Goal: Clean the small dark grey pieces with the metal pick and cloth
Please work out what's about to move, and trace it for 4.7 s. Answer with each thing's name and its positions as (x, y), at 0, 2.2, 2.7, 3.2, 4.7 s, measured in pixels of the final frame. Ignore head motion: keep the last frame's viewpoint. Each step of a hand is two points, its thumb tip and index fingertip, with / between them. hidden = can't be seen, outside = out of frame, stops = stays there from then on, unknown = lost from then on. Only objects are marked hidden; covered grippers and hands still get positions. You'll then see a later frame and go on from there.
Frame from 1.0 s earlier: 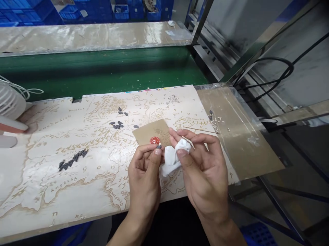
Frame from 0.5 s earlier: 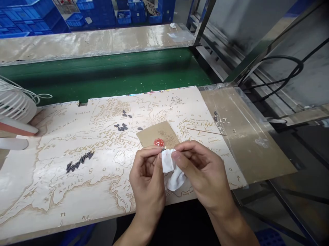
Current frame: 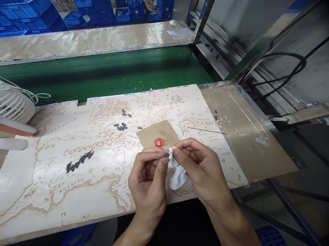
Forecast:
white cloth: (176, 171) (252, 154) stops
small dark grey teardrop piece: (167, 155) (86, 173) hidden hidden hidden
left hand: (165, 154)/(163, 155) (88, 173)/(94, 167) (84, 160)/(87, 155) (123, 125)/(125, 123) (143, 125)/(137, 127)

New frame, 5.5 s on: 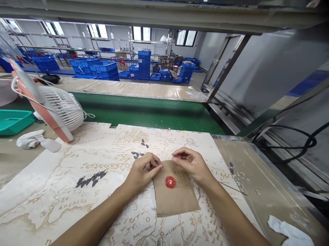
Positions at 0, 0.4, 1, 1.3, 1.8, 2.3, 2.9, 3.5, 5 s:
tiny silver metal pin: (173, 159) (171, 161) (165, 166) (165, 170) (174, 175) (174, 183) (173, 184) (173, 167) (167, 168)
left hand: (161, 164)/(154, 170) (168, 164)/(165, 164) (168, 167)/(164, 170) (167, 170)/(161, 173) (150, 166)/(157, 161) (144, 168)/(153, 168) (151, 166)/(152, 169) (164, 165)/(162, 163) (169, 169)/(166, 168)
right hand: (171, 158)/(173, 155) (171, 160)/(174, 158) (166, 166)/(166, 165) (164, 169)/(166, 166) (177, 175)/(180, 176) (182, 184)/(184, 190) (181, 183)/(185, 190) (174, 168)/(182, 169) (165, 167)/(178, 166)

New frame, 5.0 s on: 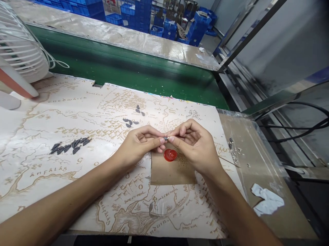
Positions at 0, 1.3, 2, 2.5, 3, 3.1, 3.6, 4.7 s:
small dark grey teardrop piece: (166, 139) (102, 136) (100, 138) stops
left hand: (171, 140)/(165, 138) (99, 136)/(98, 135) (140, 133)/(147, 129) (150, 131)/(151, 136) (145, 138)/(148, 141) (145, 141)/(148, 144) (168, 171)/(161, 161) outside
right hand: (166, 137)/(182, 137) (189, 120)/(191, 117) (191, 116)/(188, 112) (189, 119)/(186, 116) (187, 119)/(186, 117) (187, 119)/(187, 117) (190, 122)/(196, 121) outside

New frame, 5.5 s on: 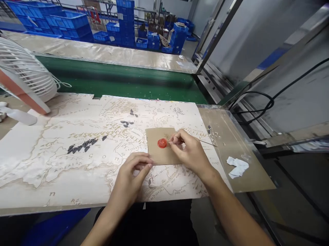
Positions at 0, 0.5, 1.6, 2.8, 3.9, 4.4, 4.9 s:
small dark grey teardrop piece: hidden (146, 150) (156, 150) (161, 153) (157, 152) (124, 142) (100, 143)
tiny silver metal pin: (168, 142) (162, 140) (169, 149) (164, 156) (162, 157) hidden hidden
left hand: (152, 162)/(152, 162) (147, 150)/(146, 155) (159, 152)/(158, 155) (164, 155)/(164, 156) (162, 154)/(162, 156) (121, 146)/(120, 146) (97, 145)/(97, 144)
right hand: (171, 142)/(176, 145) (168, 143)/(169, 147) (171, 149)/(177, 152) (165, 155)/(173, 158) (164, 156)/(172, 160) (181, 129)/(184, 127) (179, 124)/(178, 122)

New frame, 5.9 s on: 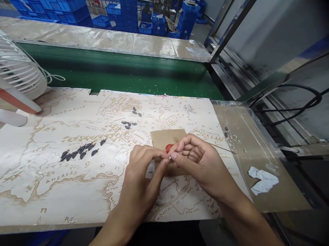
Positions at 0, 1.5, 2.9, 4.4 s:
small dark grey teardrop piece: hidden (130, 131) (162, 157) (176, 162)
tiny silver metal pin: (170, 158) (174, 150) (176, 149) (178, 162)
left hand: (166, 158)/(170, 160) (127, 130)/(129, 131) (163, 156)/(161, 156) (176, 161)/(175, 162)
right hand: (169, 153)/(178, 151) (179, 151)/(178, 152) (180, 150)/(181, 151) (179, 161)/(189, 161)

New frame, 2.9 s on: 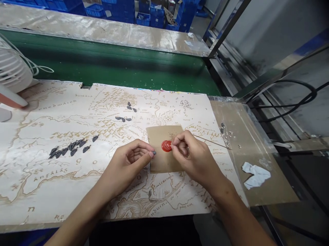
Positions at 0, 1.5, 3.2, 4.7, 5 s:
small dark grey teardrop piece: (154, 153) (168, 158) hidden (86, 144) (86, 144)
tiny silver metal pin: (171, 145) (172, 158) hidden hidden hidden
left hand: (157, 152)/(155, 152) (171, 157)/(170, 158) unknown
right hand: (175, 146)/(176, 147) (173, 157)/(183, 157) (187, 112)/(189, 107) (167, 150)/(181, 147) (168, 151)/(180, 152)

